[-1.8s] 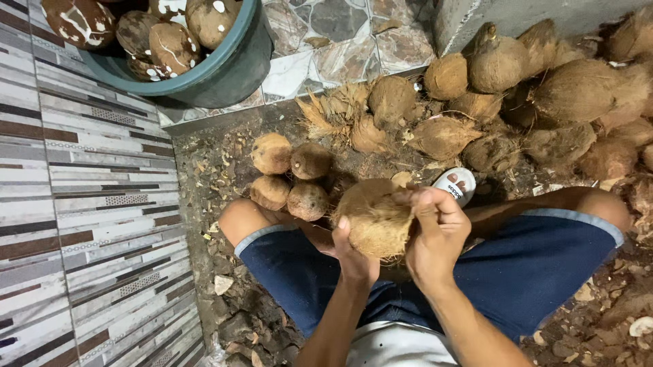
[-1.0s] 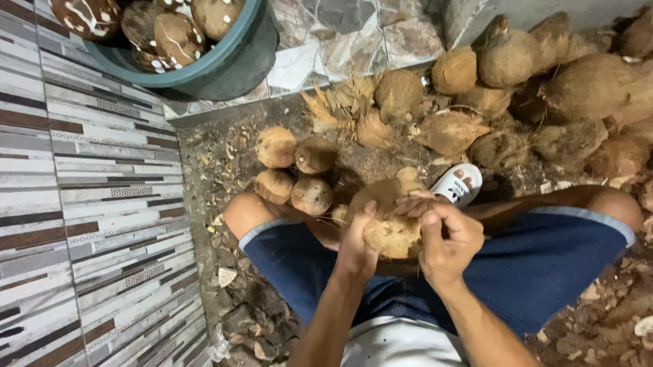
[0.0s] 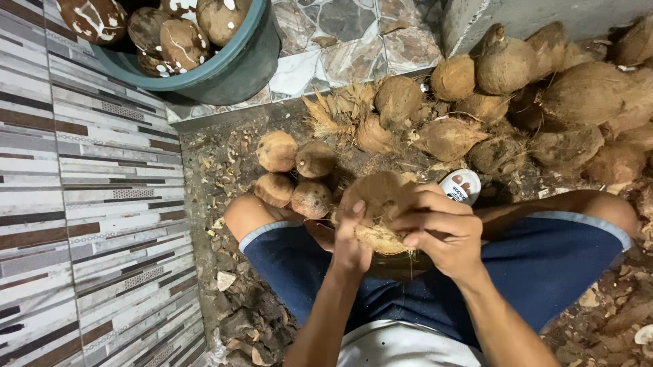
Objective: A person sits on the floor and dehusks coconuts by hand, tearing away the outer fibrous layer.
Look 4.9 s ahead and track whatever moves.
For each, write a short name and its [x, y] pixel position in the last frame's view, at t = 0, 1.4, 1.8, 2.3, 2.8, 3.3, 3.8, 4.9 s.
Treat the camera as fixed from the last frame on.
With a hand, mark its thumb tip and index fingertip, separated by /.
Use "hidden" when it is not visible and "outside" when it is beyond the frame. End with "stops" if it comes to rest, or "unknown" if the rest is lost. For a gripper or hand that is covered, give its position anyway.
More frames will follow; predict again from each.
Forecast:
brown fibrous coconut: [380, 212] [393, 221] [401, 215] [398, 213] [398, 222] [401, 230] [401, 233] [410, 244]
left hand: [363, 209]/[369, 184] [395, 225]/[400, 206] [393, 213]/[381, 184] [385, 208]/[380, 173] [401, 213]/[406, 189] [396, 227]/[395, 205] [397, 222]/[404, 206] [405, 219]/[413, 222]
right hand: [397, 245]/[393, 230] [415, 230]/[399, 224] [452, 210]/[429, 221] [436, 219]/[421, 227] [421, 260]/[403, 249] [427, 243]/[412, 263] [420, 257]/[417, 267] [397, 221]/[430, 258]

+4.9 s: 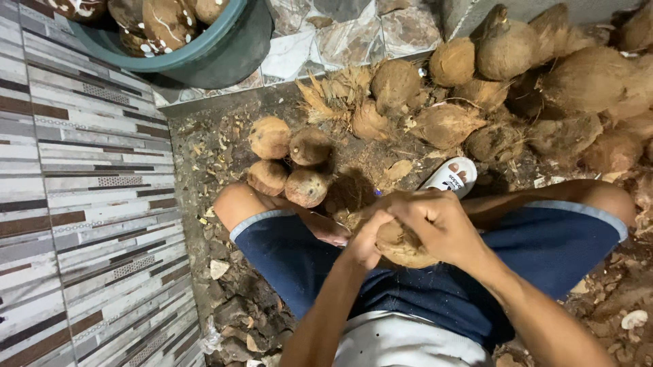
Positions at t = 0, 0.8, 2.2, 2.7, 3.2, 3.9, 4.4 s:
brown fibrous coconut: [405, 232] [394, 224] [395, 243] [396, 233] [402, 240] [372, 233] [328, 203]
tuft of coconut husk: hidden hidden hidden hidden hidden [513, 170] [432, 166]
left hand: [401, 207]/[409, 210] [395, 209]/[399, 192] [400, 223]/[407, 214] [389, 225]/[394, 202] [389, 231]/[403, 222] [339, 214]/[370, 212] [293, 186]/[313, 179]
right hand: [392, 210]/[426, 247] [410, 273]/[427, 248] [406, 259]/[427, 264] [415, 242]/[427, 266] [428, 215]/[431, 240] [535, 145]/[538, 153] [439, 147]/[434, 152]

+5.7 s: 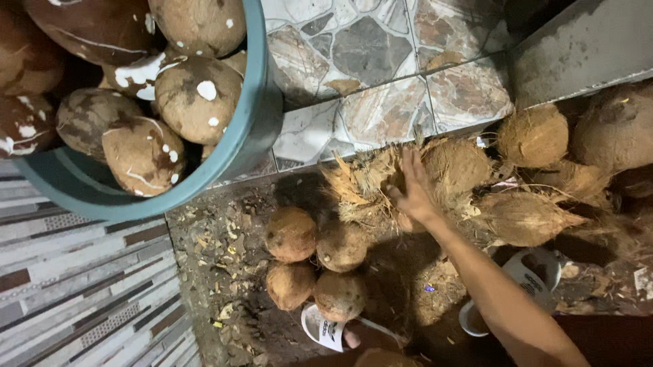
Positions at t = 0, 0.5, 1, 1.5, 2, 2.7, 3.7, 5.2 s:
tuft of coconut husk: [396, 177] [386, 167] [390, 177] [390, 177] hidden hidden hidden hidden
right hand: [388, 193]/[405, 152] [370, 213]/[379, 170] [395, 252]/[400, 190] outside outside outside outside outside

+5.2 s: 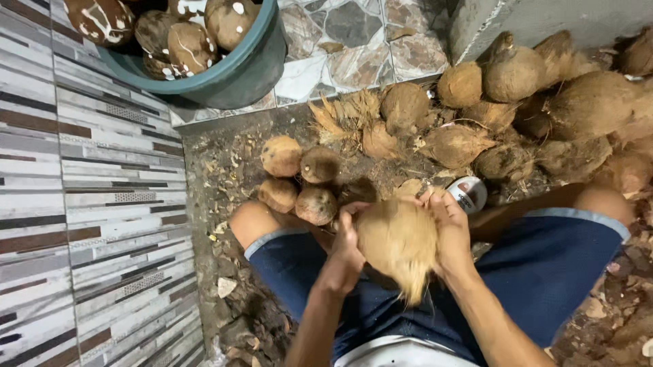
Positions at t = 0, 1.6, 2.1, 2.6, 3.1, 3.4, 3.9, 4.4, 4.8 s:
brown fibrous coconut: [398, 241] hidden hidden [341, 198] [354, 202] [376, 202] [409, 250] [400, 260] [405, 263]
strip of coconut husk: [424, 195] [371, 112] [372, 93] [365, 90] [365, 95] [365, 95] hidden hidden hidden
right hand: [435, 199]/[426, 206] [369, 118]/[372, 117] [367, 99]/[378, 81] [344, 103]/[363, 93] [364, 145]/[354, 144] [401, 210]/[390, 176] [436, 239]/[405, 214] [460, 264]/[425, 260] [447, 253]/[438, 281]

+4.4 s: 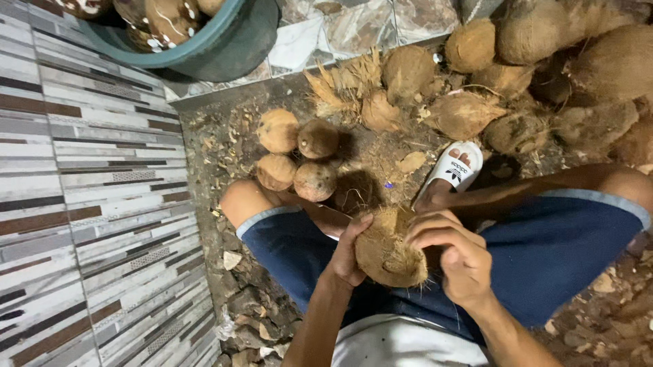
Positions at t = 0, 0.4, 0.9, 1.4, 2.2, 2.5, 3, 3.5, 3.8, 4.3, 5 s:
brown fibrous coconut: [392, 248] [397, 252] [396, 255] [401, 255] [398, 248] [395, 247] [403, 244] [400, 237] [403, 232] [394, 221] [394, 236]
left hand: [370, 223]/[387, 222] [385, 229]/[402, 233] [385, 229]/[404, 232] [396, 235]/[417, 233] [381, 222]/[404, 227] [378, 221]/[408, 223] [386, 215]/[407, 216] [381, 212]/[401, 217] [379, 210]/[400, 211] [376, 208]/[391, 203] [373, 226]/[398, 218]
right hand: [448, 261]/[415, 252] [433, 252]/[426, 275] [449, 252]/[423, 281] [440, 252]/[435, 288] [418, 261]/[414, 260] [410, 276]/[402, 266] [427, 236]/[425, 238] [418, 239]/[413, 249] [438, 215]/[425, 232] [414, 241]/[407, 239] [409, 266]/[392, 247]

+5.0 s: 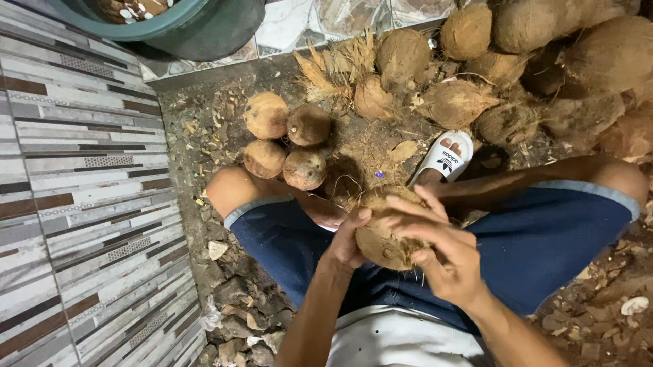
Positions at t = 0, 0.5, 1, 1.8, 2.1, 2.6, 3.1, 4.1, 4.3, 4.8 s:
brown fibrous coconut: [393, 228] [406, 227] [399, 232] [397, 233] [395, 235] [393, 236] [394, 236] [383, 228] [374, 225] [372, 219]
wisp of coconut fibres: hidden hidden hidden hidden hidden hidden [446, 228] [425, 201] [412, 204] [432, 145]
left hand: [369, 218]/[394, 209] [385, 219]/[405, 210] [378, 216]/[395, 209] [390, 216]/[398, 201] [383, 210]/[395, 211] [389, 222]/[391, 200] [380, 222]/[393, 215] [376, 221]/[393, 211] [359, 212]/[376, 203] [344, 209]/[366, 197]
right hand: [413, 262]/[394, 241] [459, 216]/[440, 225] [439, 223]/[414, 247] [459, 201]/[444, 222] [436, 221]/[419, 247] [469, 197]/[452, 224] [470, 195]/[449, 226] [447, 176]/[427, 203] [440, 181]/[425, 205] [480, 124]/[458, 141]

